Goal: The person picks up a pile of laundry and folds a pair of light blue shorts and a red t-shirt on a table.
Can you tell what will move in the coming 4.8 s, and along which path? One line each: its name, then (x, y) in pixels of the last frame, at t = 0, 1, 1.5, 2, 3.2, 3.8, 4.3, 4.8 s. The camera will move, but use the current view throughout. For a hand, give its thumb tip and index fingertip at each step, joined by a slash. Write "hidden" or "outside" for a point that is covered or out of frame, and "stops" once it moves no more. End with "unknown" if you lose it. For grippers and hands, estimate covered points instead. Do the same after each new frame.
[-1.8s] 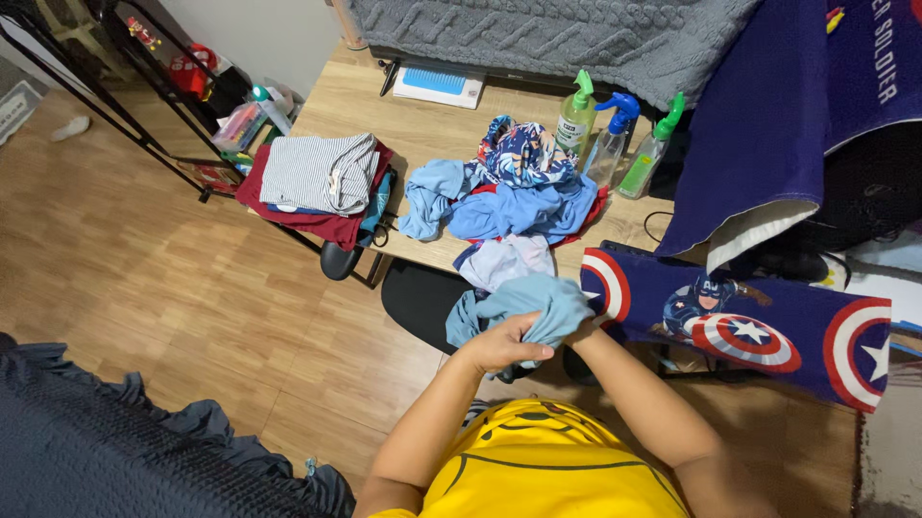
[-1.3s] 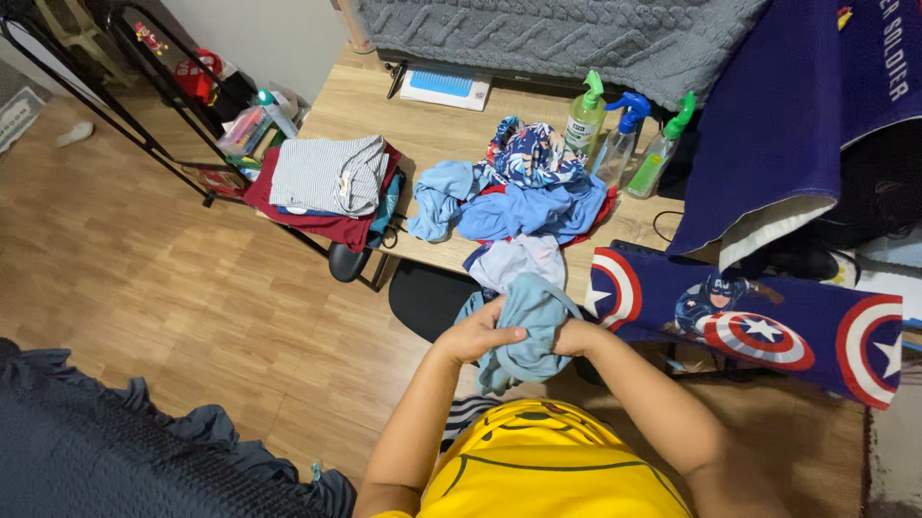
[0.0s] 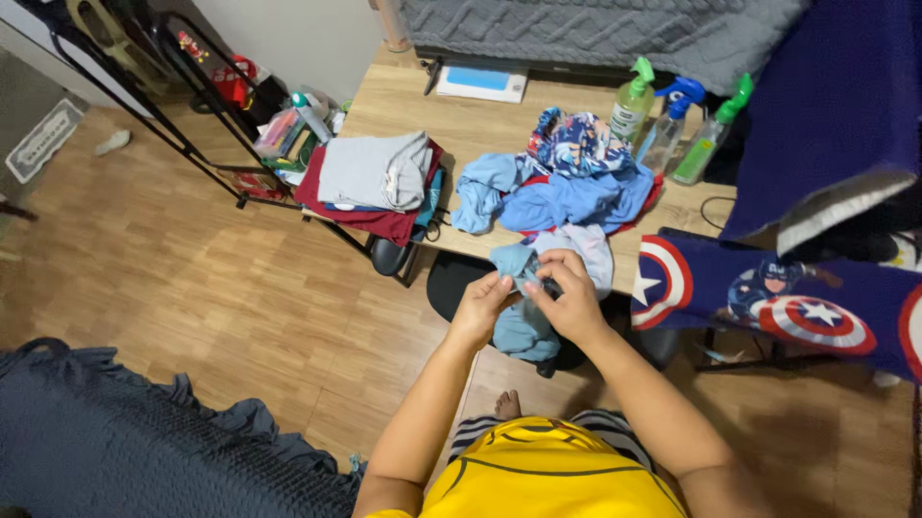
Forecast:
grey-blue pants: (521, 302) (595, 373) (653, 488) outside outside outside outside outside
left hand: (507, 279)/(522, 278) (619, 404)/(616, 381) outside outside outside outside outside outside
right hand: (527, 287)/(540, 278) (661, 417)/(653, 388) (743, 515)/(725, 515) outside outside outside outside outside

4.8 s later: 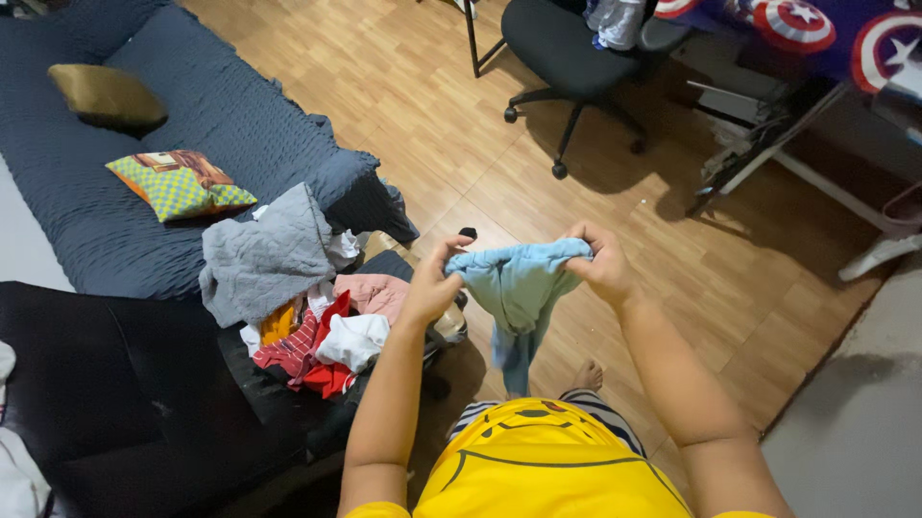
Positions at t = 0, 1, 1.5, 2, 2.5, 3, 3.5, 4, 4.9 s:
grey-blue pants: (519, 288) (532, 335) (490, 364) (449, 367) (392, 437) (365, 453) (419, 466) (491, 444) (478, 462)
left hand: (458, 276)/(469, 242) (485, 321)/(487, 308) (444, 346)/(446, 332) (371, 433)/(363, 421) (287, 491)/(280, 464) (308, 498)/(299, 479) (271, 506)/(294, 480) (362, 434)/(364, 419) (449, 451)/(466, 443)
right hand: (564, 262)/(567, 251) (546, 313)/(539, 303) (560, 360)/(550, 351) (509, 314)/(495, 295) (457, 343)/(452, 339) (465, 333)/(458, 313) (527, 377)/(540, 371) (598, 387)/(591, 374) (450, 510)/(457, 486)

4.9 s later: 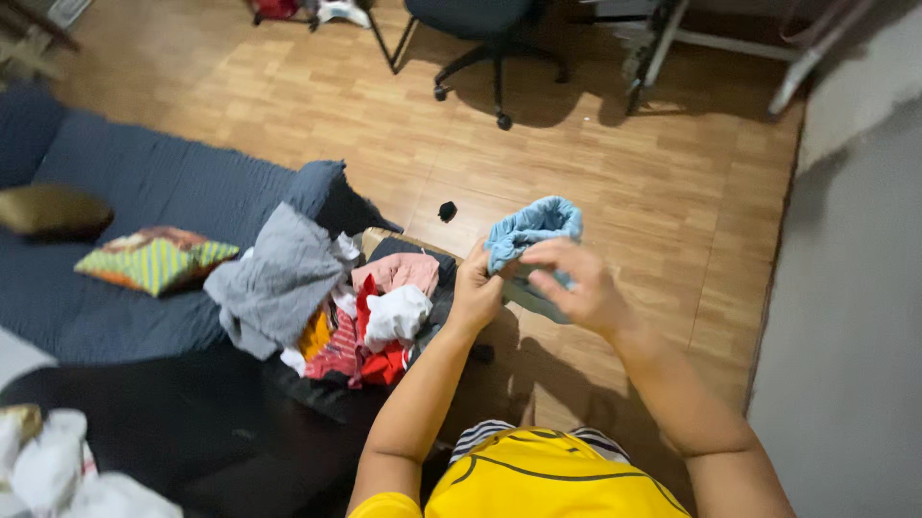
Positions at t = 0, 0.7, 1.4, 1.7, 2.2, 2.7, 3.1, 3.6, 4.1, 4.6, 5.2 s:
grey-blue pants: (536, 248) (545, 278) (567, 287) (587, 296) (602, 300) (633, 263) (568, 297) (528, 253) (527, 229) (559, 143) (567, 48)
left hand: (510, 267)/(520, 250) (502, 260)/(511, 247) (515, 264)/(522, 256) (535, 307)/(517, 236) (532, 304)/(539, 289) (536, 322)/(549, 300) (529, 297)/(532, 254) (499, 262)/(496, 218) (480, 194)/(461, 151) (521, 123)/(484, 57) (515, 55)/(525, 17)
right hand: (532, 281)/(529, 259) (601, 272)/(605, 231) (609, 287)/(623, 243) (642, 303)/(652, 254) (691, 291)/(706, 243) (706, 270)/(660, 244) (670, 268)/(611, 260) (596, 249)/(618, 211) (599, 206)/(627, 162) (606, 129)/(637, 68) (615, 28)/outside

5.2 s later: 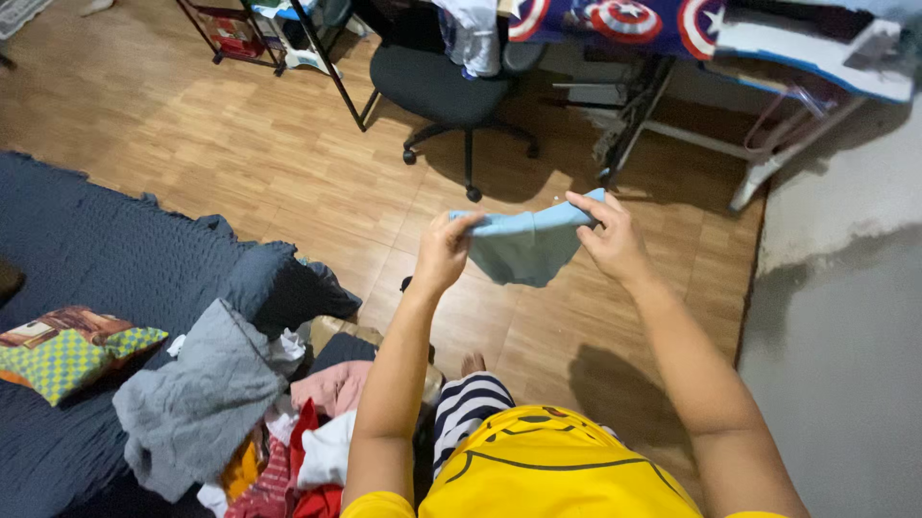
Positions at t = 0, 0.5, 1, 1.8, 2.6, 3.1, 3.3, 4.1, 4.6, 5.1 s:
grey-blue pants: (524, 245) (439, 125) (408, 28) outside outside outside outside outside outside outside
left hand: (466, 239)/(476, 207) (394, 121)/(395, 105) (369, 41)/(369, 36) outside outside outside outside outside outside outside
right hand: (579, 230)/(567, 196) (521, 112)/(514, 99) (471, 12)/(471, 11) outside outside outside outside outside outside outside

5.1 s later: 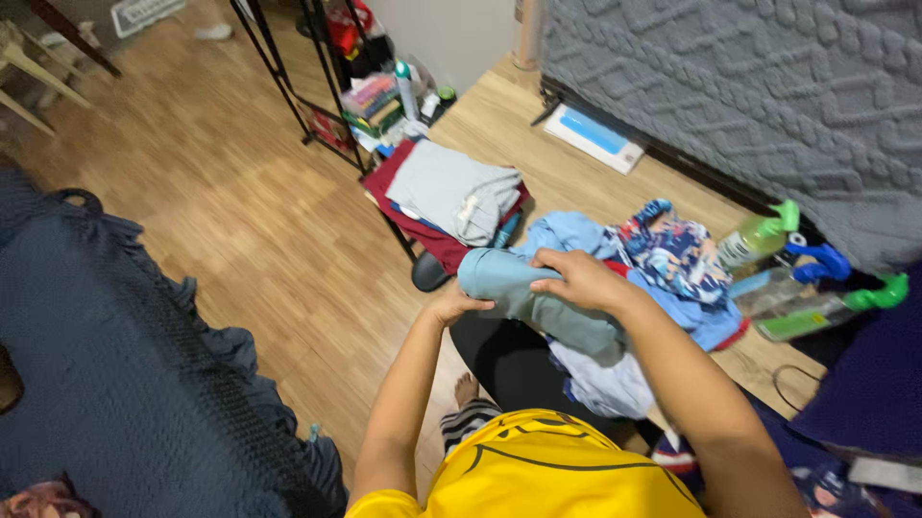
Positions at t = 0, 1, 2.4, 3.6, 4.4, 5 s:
grey-blue pants: (536, 298) (397, 155) (432, 192) stops
light blue shorts: (565, 235) (565, 235) (607, 283) (573, 306) (595, 293) (586, 307)
left hand: (492, 308)/(494, 273) (426, 176)/(429, 152) (533, 251)/(532, 243) (553, 278)/(565, 269) (555, 292)/(573, 294) (538, 306)/(589, 307)
right hand: (533, 289)/(534, 269) (427, 191)/(437, 161) (663, 248)/(656, 238) (612, 288)/(622, 265) (637, 281)/(622, 252) (630, 271)/(609, 267)

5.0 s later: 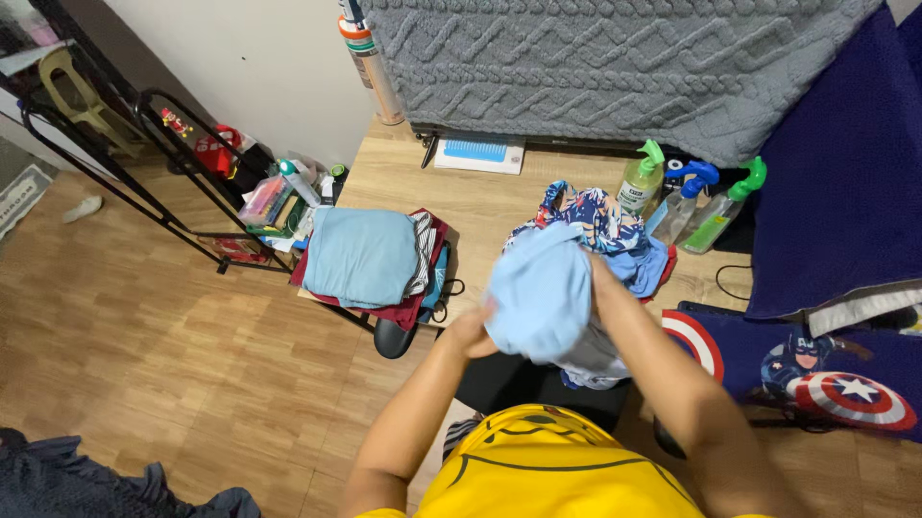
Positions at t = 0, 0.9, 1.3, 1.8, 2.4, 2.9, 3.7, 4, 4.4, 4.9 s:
light blue shorts: (540, 292) (497, 268) (514, 272) (512, 234) (512, 240) (503, 272) (513, 288) (498, 302) (546, 328) (535, 327)
left hand: (496, 309)/(539, 290) (473, 264)/(467, 236) (490, 275)/(501, 268) (443, 252)/(451, 220) (456, 251)/(444, 239) (426, 258)/(424, 252) (489, 242)/(498, 239) (490, 247)/(502, 240) (540, 306)/(563, 294) (532, 292)/(561, 278)
right hand: (559, 244)/(541, 249) (514, 328)/(519, 303) (510, 286)/(519, 266) (541, 252)/(559, 229) (559, 247)/(568, 215) (583, 255)/(593, 241) (575, 270)/(570, 267) (530, 314)/(521, 328) (530, 288)/(517, 290) (526, 365)/(516, 367)

